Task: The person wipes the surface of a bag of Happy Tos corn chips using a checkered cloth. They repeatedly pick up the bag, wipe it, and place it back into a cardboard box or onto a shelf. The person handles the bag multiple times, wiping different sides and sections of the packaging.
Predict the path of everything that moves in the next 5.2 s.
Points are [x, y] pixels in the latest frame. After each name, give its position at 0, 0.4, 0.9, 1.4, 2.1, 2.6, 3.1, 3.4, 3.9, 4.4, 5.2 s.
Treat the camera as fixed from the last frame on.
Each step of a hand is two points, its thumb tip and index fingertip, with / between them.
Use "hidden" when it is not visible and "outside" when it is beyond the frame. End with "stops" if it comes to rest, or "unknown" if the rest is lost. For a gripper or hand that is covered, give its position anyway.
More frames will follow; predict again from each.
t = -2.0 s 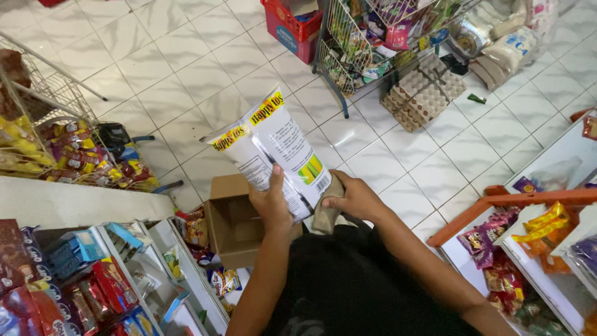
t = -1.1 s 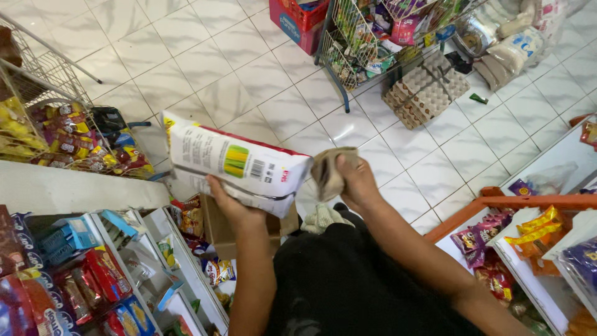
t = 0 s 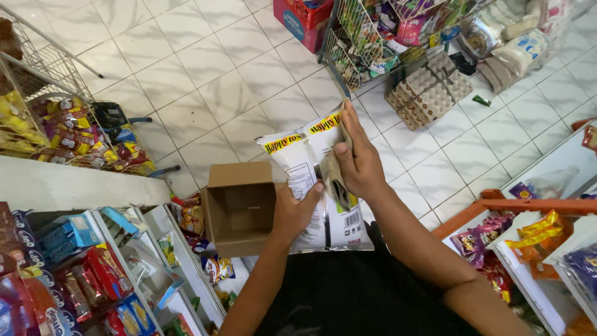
Happy Tos corn chips bag: [315, 185] [271, 146] [301, 179] [270, 160] [310, 185] [320, 136] [423, 173] [458, 176] [502, 165] [458, 147] [449, 154]
beige folded rag: [338, 177] [289, 197] [316, 187] [292, 188] [306, 142] [343, 179] [445, 141] [469, 144] [504, 123] [565, 109] [494, 136]
left hand: [319, 186]/[316, 178] [270, 159]/[268, 154] [305, 181]/[298, 165] [271, 168]/[267, 161] [308, 181]/[306, 171] [325, 149]/[320, 147] [427, 177]/[418, 164] [465, 178]/[457, 170] [497, 175]/[470, 139] [441, 139]/[427, 133] [482, 166]/[479, 143]
right hand: [337, 144]/[344, 111] [292, 241]/[278, 200] [308, 157]/[314, 114] [299, 205]/[295, 166] [316, 147]/[311, 117] [348, 188]/[348, 153] [438, 164]/[446, 130] [467, 146]/[486, 111] [512, 105]/[502, 110] outside/[559, 89] [494, 160]/[506, 101]

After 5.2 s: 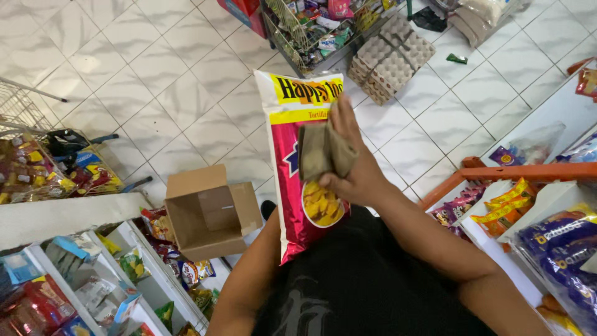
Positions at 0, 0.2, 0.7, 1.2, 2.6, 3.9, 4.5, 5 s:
Happy Tos corn chips bag: [303, 168] [291, 172] [263, 173] [233, 168] [102, 178] [130, 247] [210, 323] outside
beige folded rag: [324, 151] [325, 101] [278, 104] [268, 98] [153, 199] [140, 219] [113, 250] outside
left hand: [331, 180]/[342, 149] [313, 188]/[322, 152] [246, 196]/[256, 151] [239, 185]/[219, 168] [107, 190]/[111, 185] [136, 263]/[143, 246] outside/[212, 325] outside
right hand: [320, 180]/[337, 109] [318, 119]/[327, 86] [281, 105]/[276, 100] [261, 116]/[253, 108] [167, 213]/[153, 171] [168, 213]/[118, 209] [124, 234]/[122, 233] [255, 328]/[245, 324]

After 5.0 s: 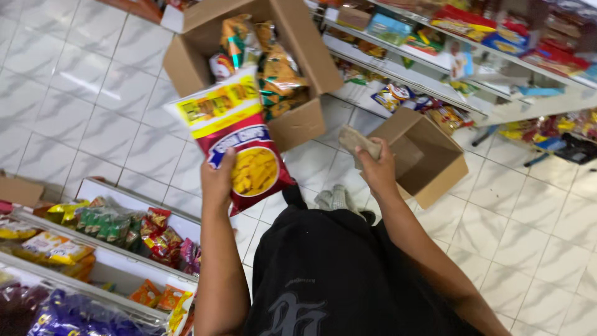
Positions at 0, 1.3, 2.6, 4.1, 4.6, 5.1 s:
Happy Tos corn chips bag: [233, 140] [206, 170] [447, 179] [523, 168] [501, 152] [493, 154]
beige folded rag: [358, 145] [257, 133] stops
green and white checkered cloth: [336, 200] [336, 200] [429, 163] [440, 177] [438, 200] [422, 178]
left hand: [233, 152]/[233, 148] [205, 175]/[204, 171] [453, 191]/[442, 179] [521, 175]/[523, 160] [501, 155]/[505, 144] [495, 162]/[498, 148]
right hand: [359, 152]/[367, 145] [281, 133]/[295, 125] [471, 182]/[492, 163] [560, 182]/[538, 181] [575, 180]/[556, 177] [554, 181]/[509, 175]

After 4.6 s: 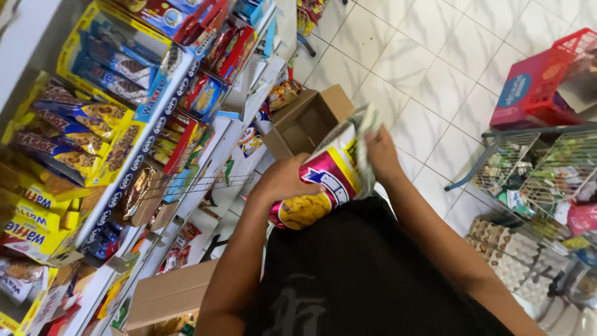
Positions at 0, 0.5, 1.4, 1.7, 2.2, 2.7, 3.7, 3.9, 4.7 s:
Happy Tos corn chips bag: [322, 179] [322, 194] [396, 167] [383, 142] [428, 180] [394, 237] outside outside [305, 319]
green and white checkered cloth: [362, 140] [337, 147] [449, 146] [448, 140] [471, 101] [438, 212] outside outside outside
left hand: [324, 192]/[315, 163] [330, 206]/[318, 175] [390, 176]/[375, 150] [379, 146]/[373, 142] [413, 166]/[433, 161] [390, 259]/[368, 222] outside outside [307, 317]/[291, 316]
right hand: [366, 126]/[360, 119] [364, 123]/[348, 148] [469, 121]/[436, 129] [446, 143]/[429, 156] [470, 127]/[432, 118] [412, 173]/[401, 176] outside/[324, 313] [326, 308]/[325, 287] [327, 322]/[300, 304]

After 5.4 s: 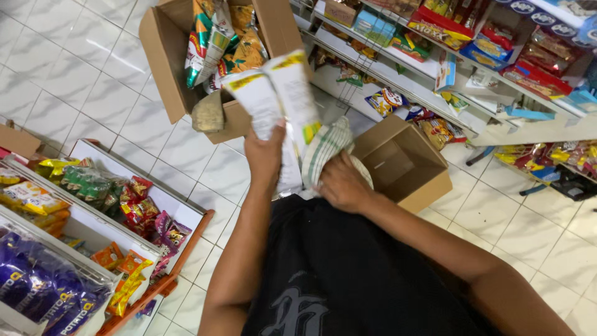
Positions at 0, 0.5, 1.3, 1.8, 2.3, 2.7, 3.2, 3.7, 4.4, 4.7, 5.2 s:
Happy Tos corn chips bag: [278, 117] [305, 141] [270, 168] [135, 156] [113, 171] [118, 164] [125, 73] [149, 49] [164, 88] [169, 108] [161, 169]
green and white checkered cloth: [326, 151] [345, 123] [301, 111] [231, 179] [189, 203] [161, 136] [172, 83] [207, 53] [194, 133] [203, 147] [196, 202]
left hand: [281, 121]/[274, 115] [306, 139]/[303, 134] [270, 171]/[267, 163] [115, 175]/[123, 163] [111, 194]/[123, 177] [102, 187]/[84, 165] [124, 58]/[110, 40] [167, 47]/[170, 26] [182, 92]/[198, 80] [190, 108]/[206, 92] [180, 172]/[197, 160]
right hand: [316, 189]/[319, 175] [325, 155]/[318, 135] [279, 135]/[289, 106] [221, 155]/[222, 159] [152, 152]/[156, 146] [141, 141]/[149, 137] [170, 84]/[193, 69] [177, 58]/[190, 31] [192, 128]/[220, 136] [181, 149]/[206, 155] [194, 196]/[211, 195]

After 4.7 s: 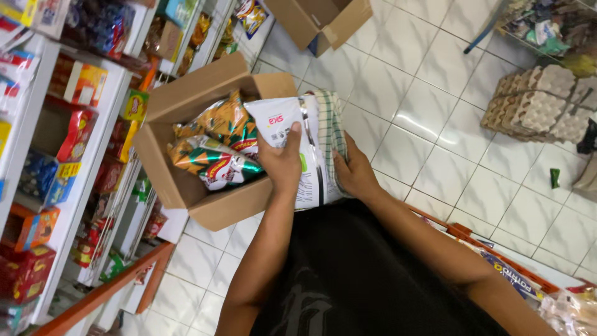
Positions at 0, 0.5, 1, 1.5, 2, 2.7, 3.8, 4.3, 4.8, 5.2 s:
Happy Tos corn chips bag: [298, 149] [363, 157] [403, 143] [349, 130] [352, 183] [353, 161] outside outside outside outside
green and white checkered cloth: [331, 135] [389, 145] [410, 169] [366, 200] [362, 211] [324, 254] outside outside outside hidden
left hand: [298, 124]/[279, 112] [366, 134]/[350, 120] [400, 123]/[392, 111] [336, 99]/[343, 98] [399, 149]/[417, 161] [386, 142]/[401, 145] outside outside outside outside
right hand: [335, 154]/[340, 128] [384, 142]/[380, 129] [407, 161]/[412, 143] [357, 204]/[361, 186] [347, 224]/[370, 193] [329, 278]/[336, 257] outside unknown

